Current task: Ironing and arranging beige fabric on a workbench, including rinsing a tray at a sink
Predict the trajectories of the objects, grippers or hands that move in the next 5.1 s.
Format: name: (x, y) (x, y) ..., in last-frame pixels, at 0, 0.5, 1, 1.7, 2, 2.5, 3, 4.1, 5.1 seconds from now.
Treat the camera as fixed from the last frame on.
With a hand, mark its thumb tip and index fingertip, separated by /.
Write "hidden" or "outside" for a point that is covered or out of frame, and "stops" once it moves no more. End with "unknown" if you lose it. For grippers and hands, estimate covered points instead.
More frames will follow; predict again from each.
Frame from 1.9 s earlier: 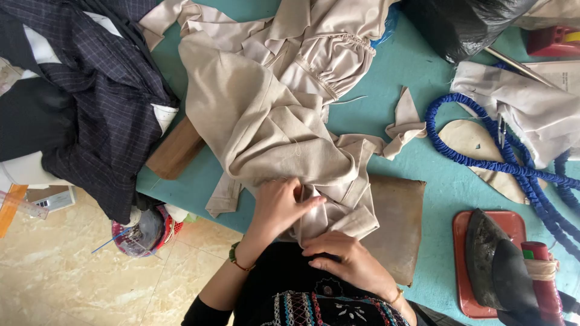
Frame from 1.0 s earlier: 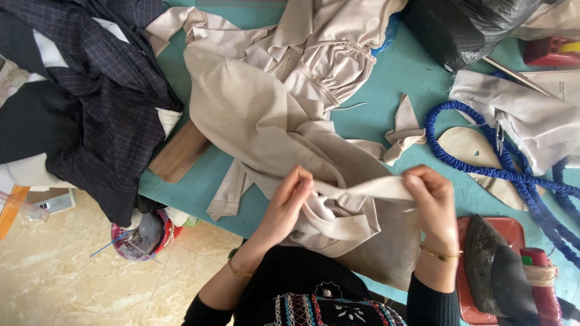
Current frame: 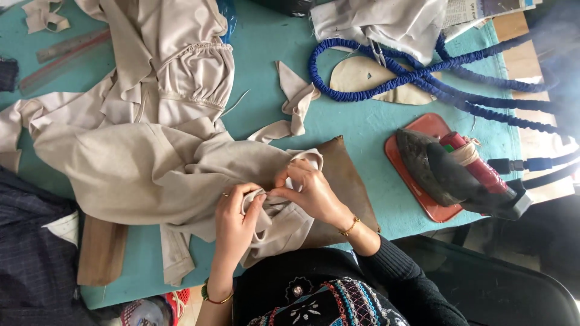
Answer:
left hand: (263, 194)/(259, 190) (264, 195)/(262, 194) (259, 189)/(258, 189) (232, 201)/(204, 173) (238, 198)/(212, 179) (241, 193)/(223, 175) (238, 193)/(224, 180) (246, 199)/(229, 181) (259, 191)/(257, 191)
right hand: (269, 194)/(278, 187) (274, 183)/(284, 181) (278, 178)/(280, 183) (254, 195)/(249, 168) (227, 191)/(229, 185) (249, 182)/(257, 179) (245, 189)/(248, 186) (251, 193)/(257, 188) (273, 199)/(275, 199)

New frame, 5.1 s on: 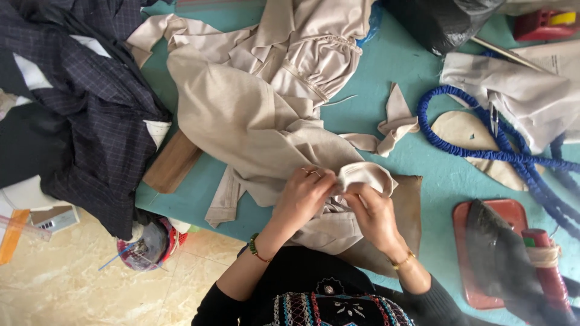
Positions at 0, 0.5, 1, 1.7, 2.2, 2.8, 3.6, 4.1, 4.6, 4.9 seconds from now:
beige fabric garment: (276, 149) (270, 153) (271, 152) (285, 142) (283, 144) (268, 147) (276, 152) (282, 140) (282, 143) (282, 149)
left hand: (334, 183)/(335, 183) (335, 218)/(336, 170) (338, 196)/(332, 197) (345, 199)/(344, 189) (334, 197)/(331, 178) (308, 200)/(304, 202) (327, 212)/(331, 209) (333, 231)/(335, 227) (336, 230)/(343, 218) (324, 186)/(335, 178)
right hand: (345, 196)/(347, 198) (369, 201)/(371, 205) (359, 198)/(359, 204) (352, 191)/(354, 195) (364, 194)/(367, 202) (314, 202)/(319, 199) (345, 213)/(344, 213) (345, 223)/(345, 232) (347, 220)/(348, 229) (362, 203)/(360, 200)

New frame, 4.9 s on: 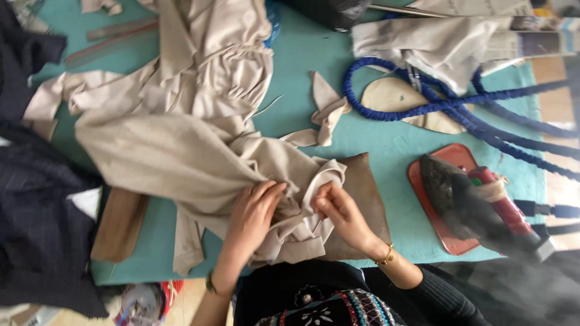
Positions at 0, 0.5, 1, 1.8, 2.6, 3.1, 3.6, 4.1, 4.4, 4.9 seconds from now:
beige fabric garment: (222, 177) (216, 179) (212, 181) (213, 181) (214, 179) (212, 183) (209, 192) (214, 183) (213, 185) (216, 189)
left hand: (277, 197)/(285, 186) (271, 204)/(268, 203) (263, 197)/(266, 199) (258, 188)/(260, 189) (265, 198)/(246, 207) (250, 201)/(253, 197) (283, 214)/(285, 214) (266, 189)/(264, 198) (258, 184)/(257, 192) (248, 200)/(248, 194)
right hand: (318, 200)/(316, 198) (313, 191)/(313, 194) (301, 191)/(295, 181) (285, 195)/(283, 181) (288, 187)/(289, 182) (285, 208)/(285, 197) (247, 160)/(248, 128) (297, 166)/(296, 157) (283, 175)/(274, 153) (311, 172)/(302, 183)

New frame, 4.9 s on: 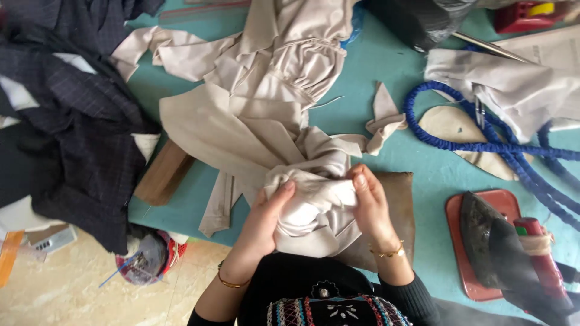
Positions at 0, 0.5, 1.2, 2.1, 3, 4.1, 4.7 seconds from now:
left hand: (298, 180)/(294, 176) (310, 168)/(312, 169) (334, 179)/(316, 165) (332, 183)/(321, 171) (337, 181)/(325, 173) (340, 173)/(340, 170) (343, 172)/(335, 175)
right hand: (359, 173)/(346, 181) (352, 167)/(351, 159) (354, 179)/(351, 175) (345, 185)/(352, 171) (353, 169)/(347, 172) (348, 184)/(352, 174) (341, 188)/(347, 186)

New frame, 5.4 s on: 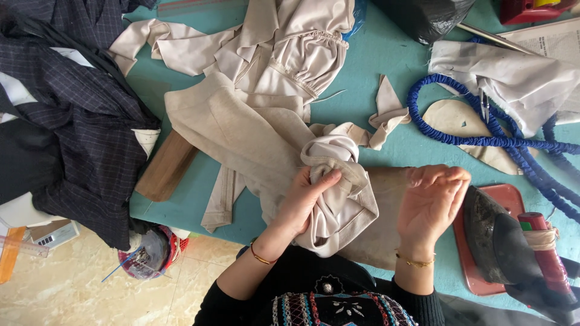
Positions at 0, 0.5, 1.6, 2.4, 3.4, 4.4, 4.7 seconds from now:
left hand: (344, 169)/(333, 172) (354, 188)/(344, 177) (342, 180)/(332, 163) (334, 191)/(328, 168) (343, 189)/(328, 190) (371, 215)/(348, 178) (366, 209)/(370, 190)
right hand: (456, 184)/(451, 177) (351, 187)/(357, 183) (351, 197)/(368, 178) (350, 193)/(349, 191) (354, 179)/(352, 183) (382, 193)/(383, 201) (381, 196)/(381, 202)

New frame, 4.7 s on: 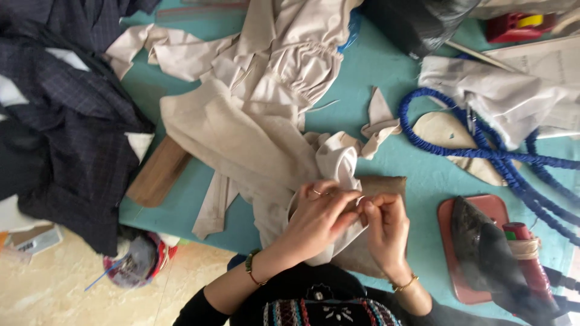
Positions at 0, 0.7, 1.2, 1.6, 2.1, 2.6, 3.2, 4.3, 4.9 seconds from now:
small metal thread snips: (471, 122) (471, 122) (471, 122) (471, 122) (472, 118) (417, 151) (379, 183) (345, 195) (343, 194)
left hand: (356, 216)/(360, 197) (351, 224)/(343, 224) (339, 216)/(336, 216) (339, 203)/(334, 205) (341, 224)/(341, 206) (339, 197)/(332, 203) (337, 195)/(332, 192) (343, 193)/(337, 190) (302, 202)/(301, 205)
right hand: (371, 203)/(371, 209) (364, 211)/(363, 217) (364, 227)/(362, 230) (490, 151)/(489, 115) (462, 128)/(467, 117) (436, 138)/(441, 145) (386, 176)/(378, 176) (342, 202)/(346, 207) (350, 196)/(339, 198)

